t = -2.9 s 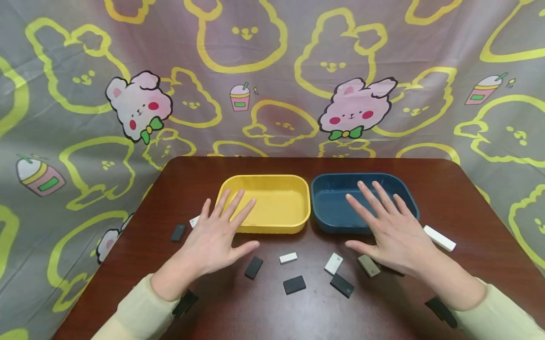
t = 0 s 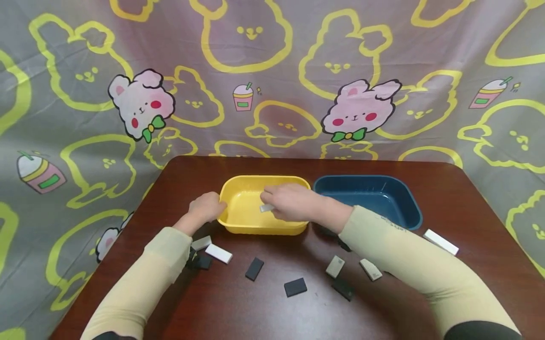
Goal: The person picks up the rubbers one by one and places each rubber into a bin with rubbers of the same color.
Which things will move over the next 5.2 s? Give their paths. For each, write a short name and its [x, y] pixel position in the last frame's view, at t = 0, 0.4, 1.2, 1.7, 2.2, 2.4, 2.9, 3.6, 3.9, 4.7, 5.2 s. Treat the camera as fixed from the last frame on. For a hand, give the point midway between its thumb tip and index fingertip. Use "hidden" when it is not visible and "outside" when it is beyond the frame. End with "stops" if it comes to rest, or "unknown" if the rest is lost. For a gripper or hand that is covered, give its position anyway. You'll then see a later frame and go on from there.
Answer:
small white eraser: [267, 208] [254, 191] [247, 197] stops
right hand: [269, 210] [259, 191] [250, 197] [251, 196] [255, 196] [256, 193] [273, 189] [330, 252] [334, 269] stops

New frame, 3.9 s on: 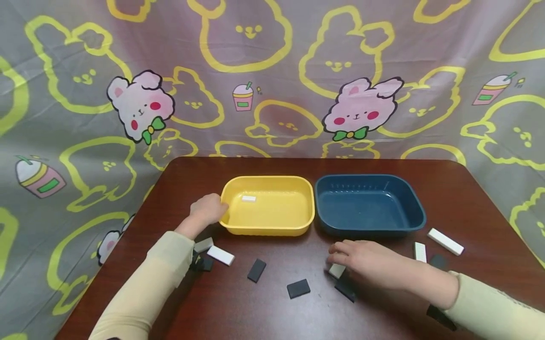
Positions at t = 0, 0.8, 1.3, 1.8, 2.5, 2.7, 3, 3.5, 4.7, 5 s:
white eraser with logo: [338, 267] [338, 268] [337, 268] [336, 266] [314, 244] [300, 227] [279, 207] [258, 200] [248, 210] [247, 209]
right hand: [337, 270] [335, 269] [334, 268] [334, 267] [313, 247] [300, 234] [280, 213] [260, 202] [247, 209] [248, 209]

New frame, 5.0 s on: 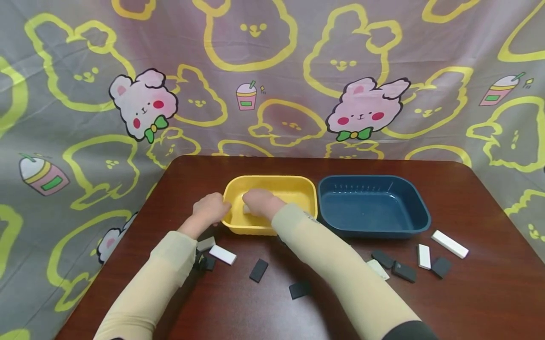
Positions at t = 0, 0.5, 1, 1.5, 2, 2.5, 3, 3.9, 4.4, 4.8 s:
black rectangular eraser: [301, 289] [301, 289] [301, 289] [301, 289] [301, 289] [301, 289] [300, 291] [300, 285] [318, 245] [343, 210]
right hand: [250, 208] [245, 210] [264, 193] [288, 190] [310, 215] [298, 274] [296, 294] [301, 286] [314, 249] [340, 217]

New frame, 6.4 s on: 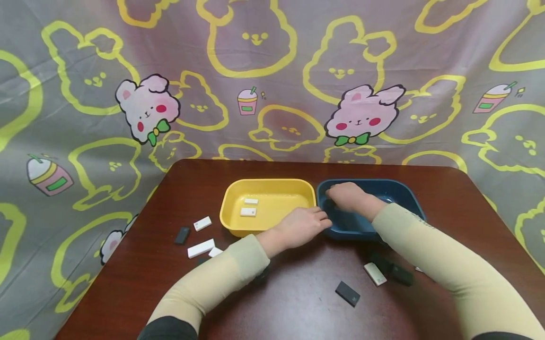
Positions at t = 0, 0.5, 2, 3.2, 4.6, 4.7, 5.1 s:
black eraser with logo: [347, 294] [347, 294] [347, 294] [344, 293] [352, 201] [348, 202] [337, 209]
right hand: [334, 205] [332, 204] [351, 269] [345, 300] [351, 206] [348, 208] [339, 211]

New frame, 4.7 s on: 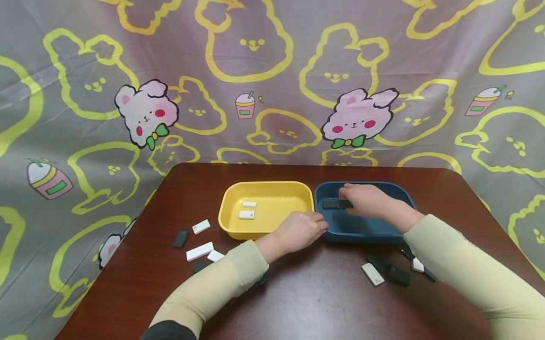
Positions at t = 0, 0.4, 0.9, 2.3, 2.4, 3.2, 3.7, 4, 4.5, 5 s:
black eraser with logo: [345, 203] [334, 210] [332, 214] stops
black rounded eraser: [377, 263] [377, 263] [377, 263] [377, 263] [377, 263] [377, 263] [377, 262] [377, 261] [375, 260] [378, 246]
right hand: [345, 209] [336, 213] [331, 215] [379, 220] [383, 228] [377, 266] [375, 266] [374, 265] [373, 264] [376, 251]

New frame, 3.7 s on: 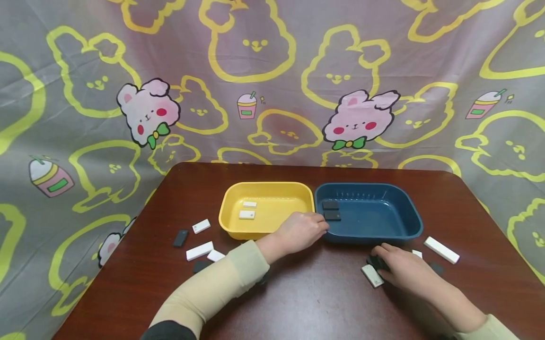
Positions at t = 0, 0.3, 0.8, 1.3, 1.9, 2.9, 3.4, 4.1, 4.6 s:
black rounded eraser: [377, 263] [377, 263] [376, 261] [379, 247] [369, 217] [336, 223] [334, 226] stops
right hand: [375, 268] [374, 266] [373, 265] [376, 252] [367, 223] [331, 229] [333, 228] [347, 220] [368, 242]

